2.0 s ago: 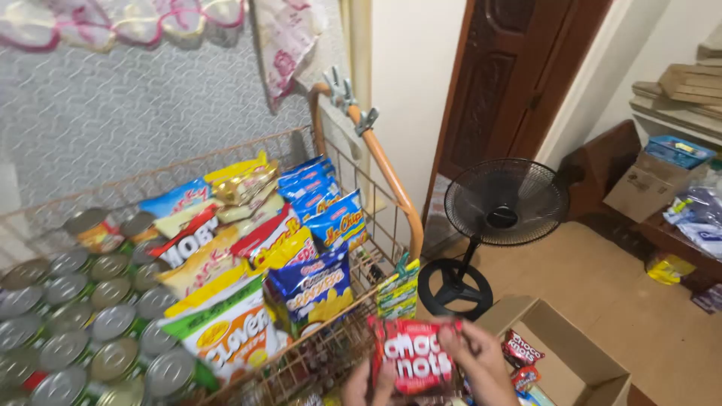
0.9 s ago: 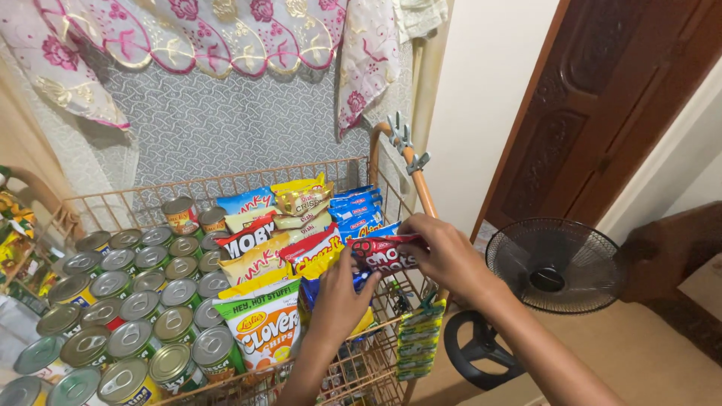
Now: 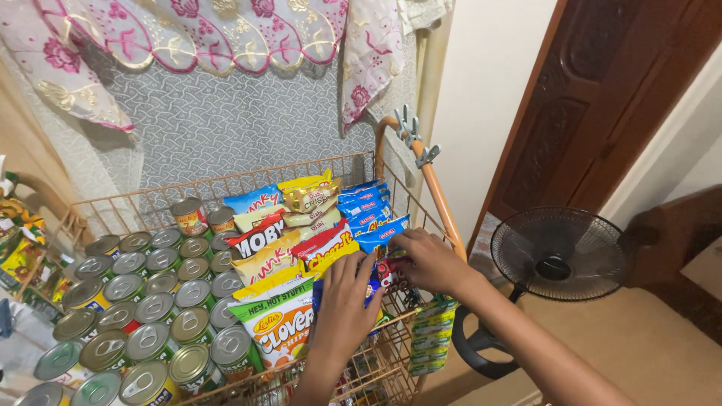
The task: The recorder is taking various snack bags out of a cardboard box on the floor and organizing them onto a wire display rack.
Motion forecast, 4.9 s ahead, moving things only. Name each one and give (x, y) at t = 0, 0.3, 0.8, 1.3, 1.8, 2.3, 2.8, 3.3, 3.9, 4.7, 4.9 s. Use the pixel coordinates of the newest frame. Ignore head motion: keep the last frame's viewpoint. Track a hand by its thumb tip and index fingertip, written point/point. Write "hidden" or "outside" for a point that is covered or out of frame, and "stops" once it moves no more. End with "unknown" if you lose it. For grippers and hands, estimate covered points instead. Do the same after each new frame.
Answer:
red Choco Knots bag: outside outside outside outside outside outside outside outside outside (494, 400) (461, 322)
left hand: (383, 290)/(373, 255) (385, 299)/(379, 271) (411, 353)/(412, 340) outside/(467, 395) outside outside (548, 401)/(549, 391) outside/(561, 387) outside (479, 386)/(473, 364) (442, 328)/(420, 292)
right hand: (401, 268)/(394, 251) (402, 274)/(400, 255) (420, 349)/(416, 340) outside outside outside outside outside outside (529, 405)/(534, 377) (494, 337)/(504, 305)

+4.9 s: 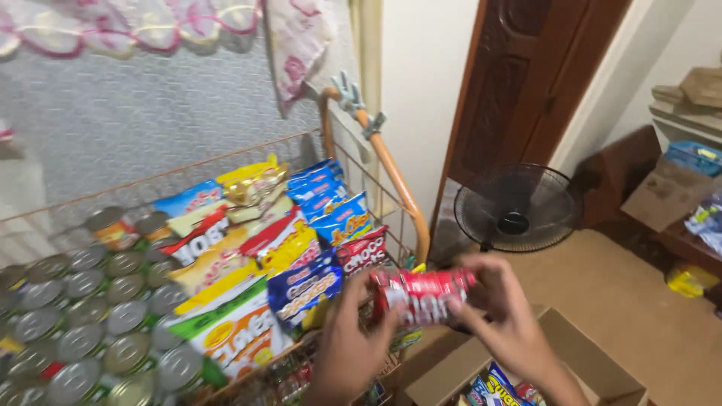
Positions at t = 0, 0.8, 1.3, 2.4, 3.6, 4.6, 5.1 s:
red Choco Knots bag: (421, 297) (364, 266) (356, 273) (375, 258) stops
yellow Loaded snack bag: outside outside outside outside outside outside (537, 394)
left hand: (401, 306)/(374, 272) (345, 281)/(331, 255) (341, 278)/(336, 265) (353, 285)/(342, 264) outside (510, 393)/(510, 381) (540, 382)/(533, 379)
right hand: (455, 306)/(462, 271) (384, 250)/(371, 239) (371, 269)/(362, 259) (404, 286)/(396, 270) outside outside/(535, 395) (561, 382)/(551, 382)

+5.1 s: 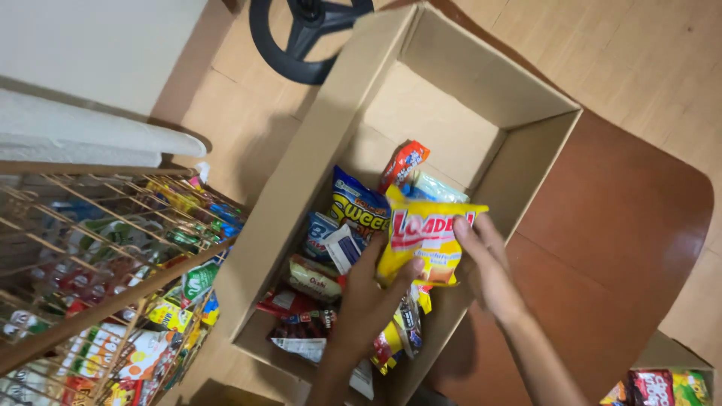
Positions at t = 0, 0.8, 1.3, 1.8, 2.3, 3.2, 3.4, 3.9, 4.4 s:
yellow Loaded snack bag: (426, 238) outside outside hidden hidden hidden hidden hidden hidden
left hand: (424, 264)/(414, 241) outside/(306, 404) unknown
right hand: (464, 222)/(448, 212) (369, 384)/(350, 362) outside/(228, 377) unknown

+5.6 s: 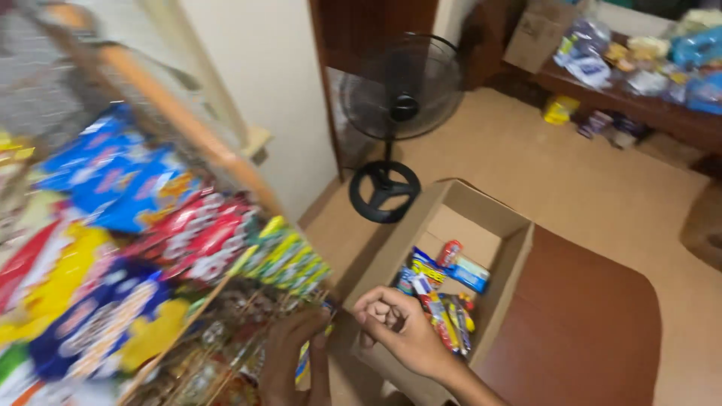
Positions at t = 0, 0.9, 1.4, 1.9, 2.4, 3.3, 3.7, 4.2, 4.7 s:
cream Oishi Cracklings bag: hidden (413, 288) (416, 289) (420, 265) (431, 289) (339, 345) outside outside outside
left hand: (318, 330)/(321, 313) (408, 282)/(405, 272) (408, 293)/(408, 285) (409, 266)/(405, 261) (424, 286)/(414, 279) (313, 359)/(297, 325) outside outside outside
right hand: (360, 318)/(356, 314) (455, 273)/(449, 266) (441, 281)/(436, 277) (429, 282)/(430, 258) (445, 282)/(440, 280) (375, 317)/(367, 298) (249, 357)/(236, 318) outside outside

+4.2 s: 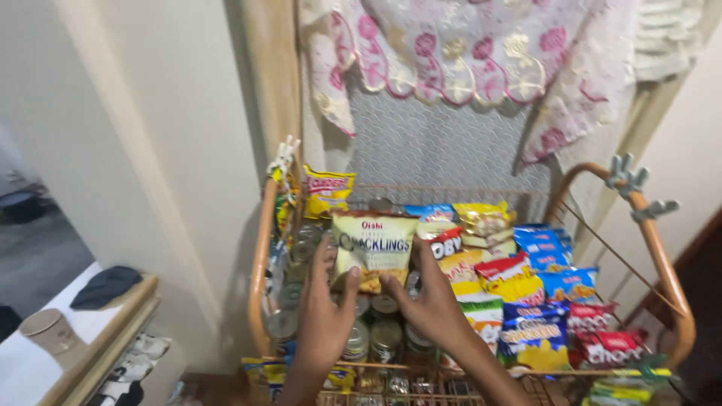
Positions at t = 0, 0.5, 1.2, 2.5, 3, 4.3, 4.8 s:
cream Oishi Cracklings bag: (373, 250) (330, 205) (325, 199) (344, 212) stops
left hand: (353, 266)/(328, 238) (333, 233)/(316, 210) (332, 233)/(313, 210) (515, 368)/(515, 344) outside outside outside
right hand: (382, 276)/(402, 235) (350, 222)/(354, 206) (349, 234)/(355, 197) (537, 365)/(521, 354) outside outside outside

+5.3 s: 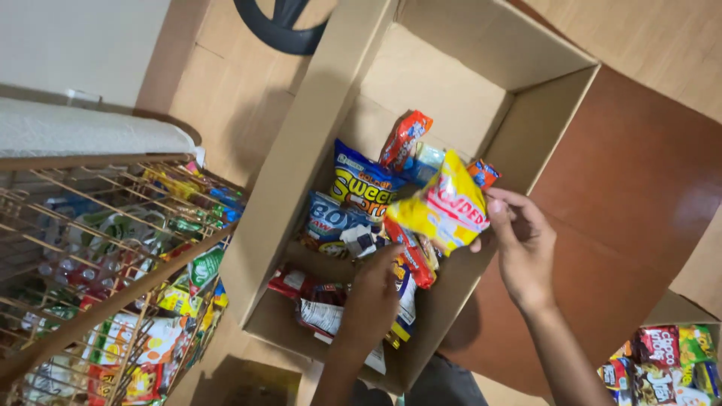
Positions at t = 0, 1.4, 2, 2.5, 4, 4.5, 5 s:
left hand: (393, 272)/(402, 249) outside unknown
right hand: (493, 203)/(484, 193) outside unknown

